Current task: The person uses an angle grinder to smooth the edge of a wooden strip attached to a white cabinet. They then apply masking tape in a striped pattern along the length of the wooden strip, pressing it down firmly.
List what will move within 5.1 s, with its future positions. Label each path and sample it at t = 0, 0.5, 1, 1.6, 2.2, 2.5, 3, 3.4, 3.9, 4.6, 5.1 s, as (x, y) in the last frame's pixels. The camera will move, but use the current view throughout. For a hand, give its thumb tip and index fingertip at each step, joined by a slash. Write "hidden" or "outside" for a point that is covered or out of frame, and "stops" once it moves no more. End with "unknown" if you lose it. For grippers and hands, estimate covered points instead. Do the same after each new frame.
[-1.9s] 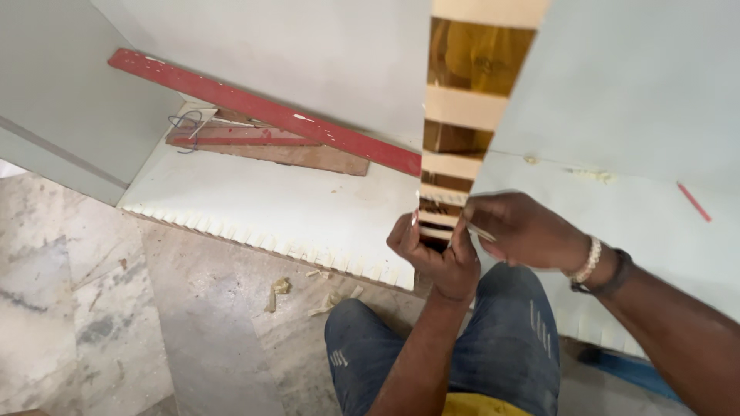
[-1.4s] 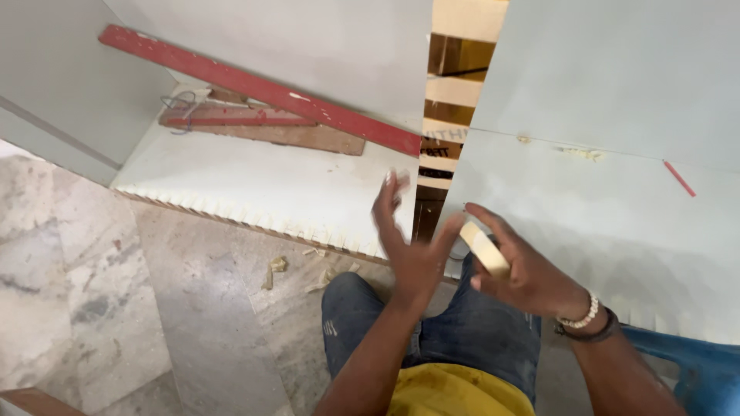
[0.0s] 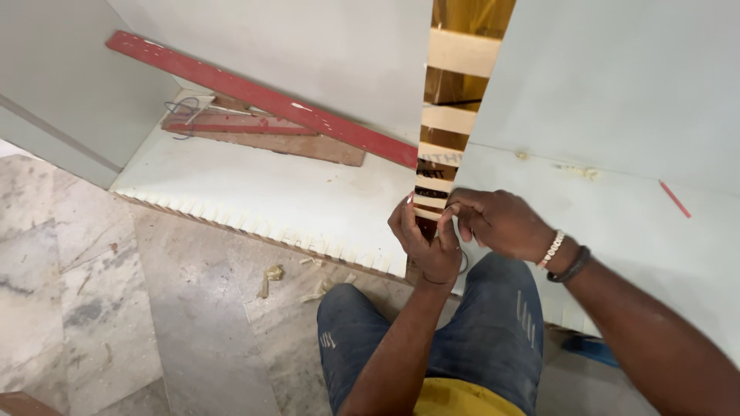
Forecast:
roll of masking tape: (467, 214) (469, 229) (459, 264) (498, 208) (458, 234) (472, 259) (473, 276) (487, 249) (485, 217) (476, 254) (464, 277)
left hand: (445, 211)/(411, 197) (454, 192)/(421, 178) (443, 249)/(440, 249) (419, 200)/(415, 193) (442, 234)/(414, 220) (445, 214)/(413, 205) (455, 277)/(450, 271) (406, 223)/(409, 224) (423, 233)/(414, 222) (451, 223)/(422, 211) (452, 276)/(449, 272)
right hand: (464, 214)/(452, 216) (457, 240)/(456, 205) (469, 284)/(457, 231) (458, 231)/(463, 229) (453, 230)/(448, 234) (468, 235)/(455, 236) (463, 308)/(459, 239) (457, 257)/(457, 245) (458, 239)/(457, 236) (464, 253)/(458, 252) (461, 301)/(452, 245)

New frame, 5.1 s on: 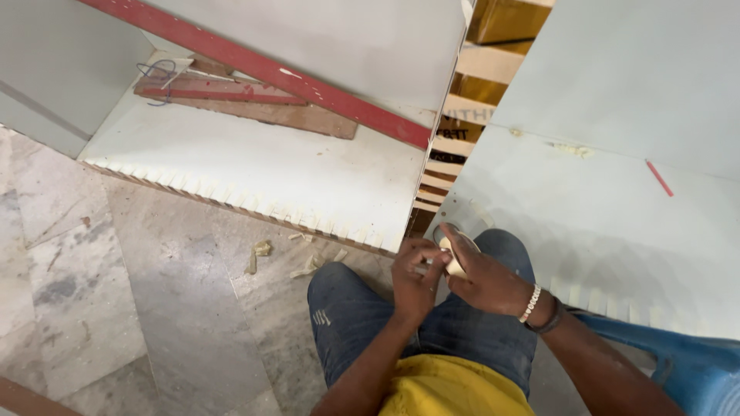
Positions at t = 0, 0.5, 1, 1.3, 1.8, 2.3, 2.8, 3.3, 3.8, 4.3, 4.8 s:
roll of masking tape: (457, 255) (464, 226) (466, 217) (447, 243) (446, 262) (447, 254) (472, 213) (446, 243) (436, 270) (450, 244) hidden
left hand: (445, 255)/(442, 252) (397, 199)/(402, 199) (426, 239)/(404, 222) (429, 231)/(401, 218) (439, 259)/(409, 235) (387, 228)/(388, 230) (401, 214)/(397, 208) (422, 221)/(396, 206) (434, 266)/(416, 253) (396, 221)/(396, 222) (403, 235)/(397, 230)
right hand: (453, 280)/(445, 223) (437, 234)/(436, 224) (443, 238)/(442, 236) (436, 228)/(438, 239) (437, 286)/(438, 229) (421, 259)/(427, 240) (441, 233)/(445, 232) (438, 231)/(440, 241) (434, 293)/(434, 234) (425, 248)/(427, 238) (442, 245)/(445, 242)

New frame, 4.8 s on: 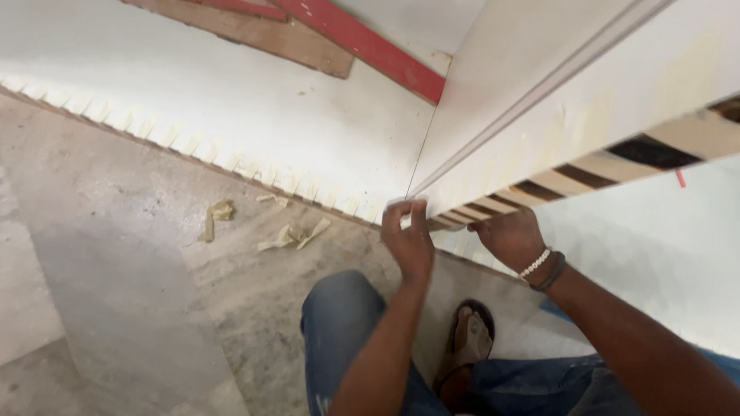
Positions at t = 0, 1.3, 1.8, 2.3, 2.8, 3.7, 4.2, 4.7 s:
roll of masking tape: hidden (474, 237) (459, 226) hidden hidden (463, 246) (460, 232) (450, 237)
left hand: (430, 203)/(423, 197) (477, 253)/(452, 229) (406, 187)/(409, 187) (423, 171)/(413, 166) (448, 208)/(427, 188) (466, 254)/(448, 231) (407, 199)/(406, 200) (418, 204)/(414, 200)
right hand: (472, 218)/(475, 215) (470, 271)/(471, 200) (446, 230)/(457, 213) (457, 212)/(459, 207) (458, 213)/(457, 206) (461, 273)/(457, 208) (438, 232)/(450, 218) (444, 239)/(446, 235)

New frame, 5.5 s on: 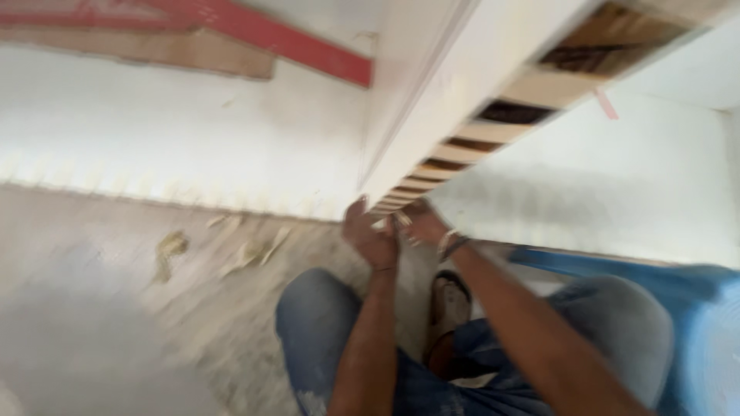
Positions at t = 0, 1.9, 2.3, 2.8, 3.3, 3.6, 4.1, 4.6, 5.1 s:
roll of masking tape: (404, 224) (435, 231) (404, 238) (391, 247) (411, 217) (402, 208) stops
right hand: (397, 214)/(396, 215) (425, 243)/(418, 203) (397, 260)/(392, 214) (391, 271)/(386, 214) (395, 218)/(399, 196) (381, 215)/(385, 191) (392, 202)/(393, 201) (396, 197)/(392, 194) (400, 203)/(399, 204)

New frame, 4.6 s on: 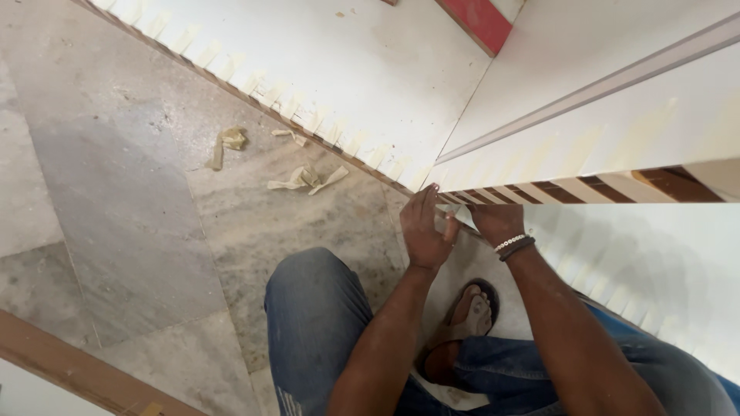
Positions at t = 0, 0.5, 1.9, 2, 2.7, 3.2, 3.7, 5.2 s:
roll of masking tape: (465, 214) (464, 213) (454, 202) (451, 208) (479, 186) hidden hidden (566, 148)
left hand: (449, 211)/(434, 186) (457, 198)/(435, 174) (424, 173)/(424, 167) (440, 195)/(438, 190) (422, 158)/(419, 156) (454, 91)/(451, 85) (478, 97)/(466, 87) (533, 142)/(499, 119)
right hand: (467, 200)/(465, 193) (467, 205)/(464, 204) (439, 219)/(470, 172) (442, 221)/(463, 174) (454, 189)/(463, 165) (487, 118)/(492, 115) (506, 87)/(512, 71) (555, 159)/(561, 120)

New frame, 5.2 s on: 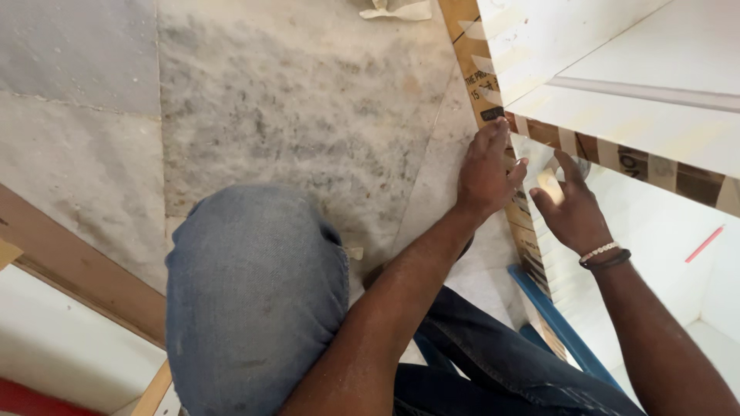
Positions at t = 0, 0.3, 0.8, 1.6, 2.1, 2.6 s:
roll of masking tape: (550, 186) (519, 173) (528, 184) hidden hidden hidden
left hand: (525, 162)/(503, 118) (527, 187)/(517, 157) (519, 181)/(514, 169) (506, 176)/(507, 159) (513, 159)/(512, 152) (518, 181)/(523, 154)
right hand: (533, 193)/(558, 153) (508, 200)/(534, 143) (524, 206)/(546, 166) (536, 217)/(549, 203) (538, 213)/(555, 205) (545, 184)/(564, 177)

